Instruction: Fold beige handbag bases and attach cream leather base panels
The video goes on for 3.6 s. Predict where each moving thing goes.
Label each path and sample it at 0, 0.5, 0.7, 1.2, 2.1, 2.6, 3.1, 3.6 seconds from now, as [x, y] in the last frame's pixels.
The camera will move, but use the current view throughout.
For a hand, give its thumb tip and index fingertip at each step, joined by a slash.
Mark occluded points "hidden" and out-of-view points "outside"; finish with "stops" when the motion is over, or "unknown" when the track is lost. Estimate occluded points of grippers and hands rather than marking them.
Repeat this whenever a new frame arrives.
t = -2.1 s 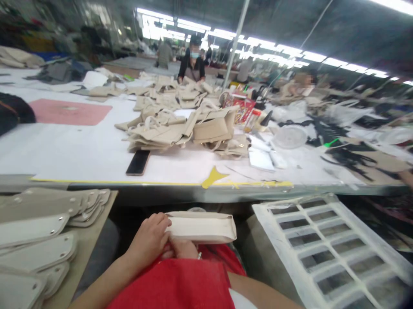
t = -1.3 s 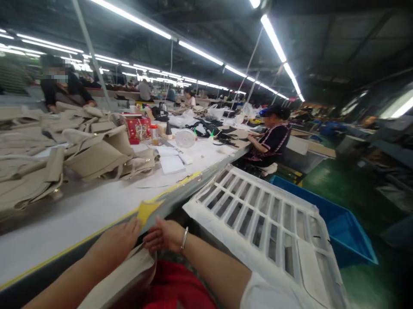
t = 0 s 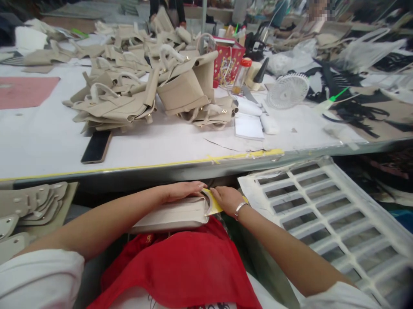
beige handbag with cream base: [170, 215] [173, 215] [172, 215] [168, 217] [163, 220] [170, 216] [171, 217] [161, 216]
yellow plastic forked tool: [216, 203] [213, 203] [214, 203] [213, 204] [202, 213] [221, 205] [224, 205] [237, 246]
left hand: [205, 185]/[208, 189] [200, 176]/[202, 184] [199, 176]/[203, 188] [203, 190]/[198, 202] [191, 202]/[193, 205] [197, 190]/[199, 198] [198, 202]/[201, 201] [204, 226]/[202, 193]
right hand: [211, 189]/[216, 198] [205, 188]/[211, 196] [205, 187]/[211, 196] [201, 188]/[208, 195] [189, 196]/[198, 201] [208, 190]/[216, 193] [216, 191]/[222, 195] [224, 232]/[227, 232]

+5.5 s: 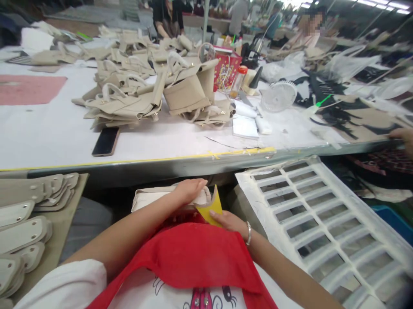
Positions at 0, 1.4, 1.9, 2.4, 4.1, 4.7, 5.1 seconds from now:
yellow plastic forked tool: [214, 212] [224, 177] [227, 179] [229, 181] [243, 195] [235, 199] [221, 199]
left hand: [206, 184]/[204, 184] [200, 213]/[199, 183] [202, 211]/[203, 191] [207, 209]/[209, 191] [212, 211]/[208, 193] [205, 213]/[202, 191] [154, 212]/[154, 191]
right hand: [210, 210]/[208, 218] [212, 177]/[212, 175] unknown

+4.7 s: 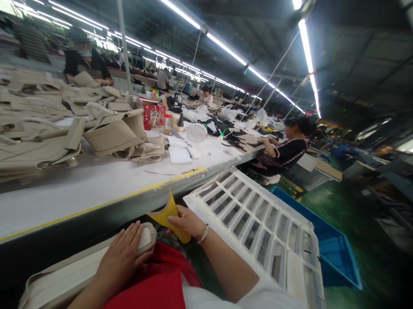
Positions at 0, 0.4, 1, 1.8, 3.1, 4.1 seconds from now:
beige handbag with cream base: [87, 269] [90, 269] [99, 260] [101, 256] [111, 246] [54, 276]
yellow plastic forked tool: [172, 220] [159, 225] [79, 245] [35, 261] [60, 249] [78, 275]
left hand: [150, 251]/[143, 227] [69, 289]/[69, 257] outside/[38, 263] outside/[48, 260] [15, 283]/[40, 271] outside/[35, 264]
right hand: [168, 218]/[169, 214] [162, 214]/[167, 224] [69, 243]/[87, 234] outside/[38, 254] [20, 268]/[55, 252] [69, 274]/[86, 272]

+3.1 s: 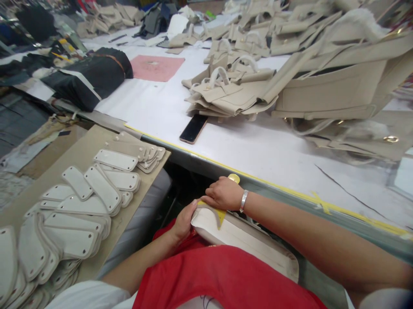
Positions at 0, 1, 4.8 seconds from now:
beige handbag with cream base: [244, 241] [210, 227] [250, 255]
yellow plastic forked tool: [220, 210] [244, 252] [279, 165]
right hand: [201, 199]/[213, 198] [225, 265]/[229, 264] [255, 281]/[271, 249]

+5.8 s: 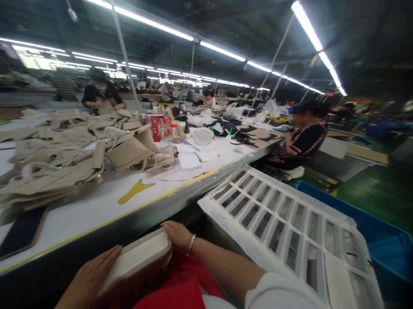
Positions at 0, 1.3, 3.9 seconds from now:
beige handbag with cream base: [134, 262] [128, 271] [132, 261]
left hand: [118, 272]/[121, 249] [110, 288]/[112, 253] [98, 294]/[108, 259]
right hand: [165, 226]/[159, 227] [154, 245]/[156, 234] [163, 259]/[153, 234]

